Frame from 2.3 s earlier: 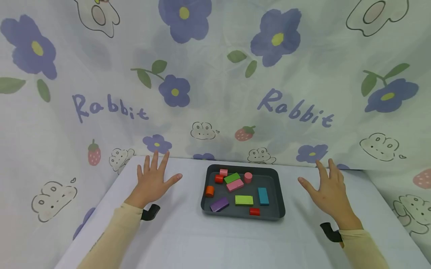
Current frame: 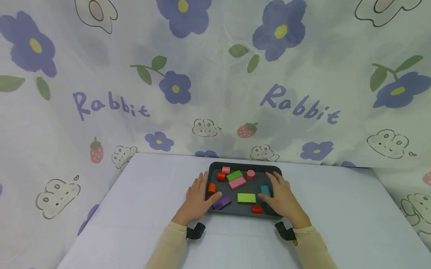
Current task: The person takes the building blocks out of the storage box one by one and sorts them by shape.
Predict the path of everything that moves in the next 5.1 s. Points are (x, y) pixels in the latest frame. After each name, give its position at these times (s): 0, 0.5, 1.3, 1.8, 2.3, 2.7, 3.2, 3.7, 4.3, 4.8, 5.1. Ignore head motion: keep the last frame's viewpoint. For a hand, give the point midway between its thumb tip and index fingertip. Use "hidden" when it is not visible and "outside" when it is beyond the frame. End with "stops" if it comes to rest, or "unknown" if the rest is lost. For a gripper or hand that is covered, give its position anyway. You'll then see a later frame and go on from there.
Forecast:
blue rectangular block: (265, 193) (265, 193) (265, 194) (264, 193) (266, 190) (269, 187) (277, 183) (283, 181) (288, 179) (292, 178) (292, 181)
left hand: (205, 184) (208, 188) (209, 193) (209, 193) unknown
right hand: (257, 185) (257, 192) (257, 196) (257, 196) (258, 192) (261, 188) (268, 184) (276, 182) (281, 181) (284, 179) (285, 181)

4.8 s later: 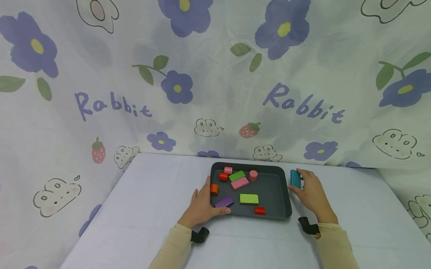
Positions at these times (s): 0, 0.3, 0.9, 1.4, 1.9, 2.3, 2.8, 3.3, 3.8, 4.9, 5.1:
right hand: (288, 179) (289, 182) (289, 185) (290, 187) (289, 186) (288, 182) (282, 178) (268, 181) (259, 185) (245, 199) (243, 201)

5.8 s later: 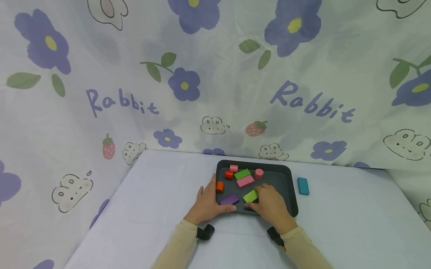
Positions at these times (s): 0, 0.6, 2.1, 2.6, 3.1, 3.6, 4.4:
lime green rectangular block: (251, 196) (252, 196) (268, 191) (279, 186) (285, 184) (295, 183) (307, 183)
right hand: (244, 201) (245, 199) (260, 192) (271, 187) (278, 185) (288, 183) (300, 183)

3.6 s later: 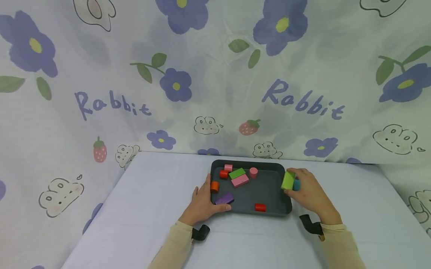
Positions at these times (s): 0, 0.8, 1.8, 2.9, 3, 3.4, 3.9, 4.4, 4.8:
lime green rectangular block: (288, 181) (299, 180) (308, 182) stops
right hand: (281, 181) (293, 181) (303, 183) (303, 185) (302, 185) (303, 186) (299, 182) (290, 178) (283, 176)

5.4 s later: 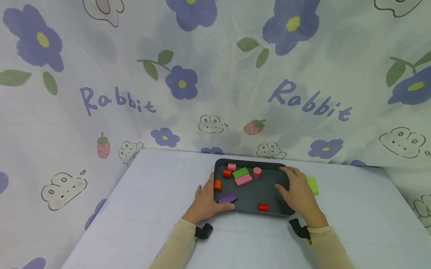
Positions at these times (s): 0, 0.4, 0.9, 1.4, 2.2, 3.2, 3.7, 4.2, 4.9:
right hand: (273, 178) (261, 176) (251, 174) (246, 166) (236, 166) (230, 177) (232, 176) (234, 174) (237, 172)

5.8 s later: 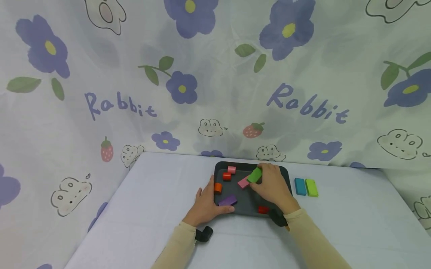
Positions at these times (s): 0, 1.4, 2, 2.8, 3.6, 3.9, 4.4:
darker green rectangular block: (255, 176) (286, 180) (301, 185) (314, 187) (322, 187) stops
right hand: (249, 176) (281, 181) (295, 186) (310, 189) (318, 189) stops

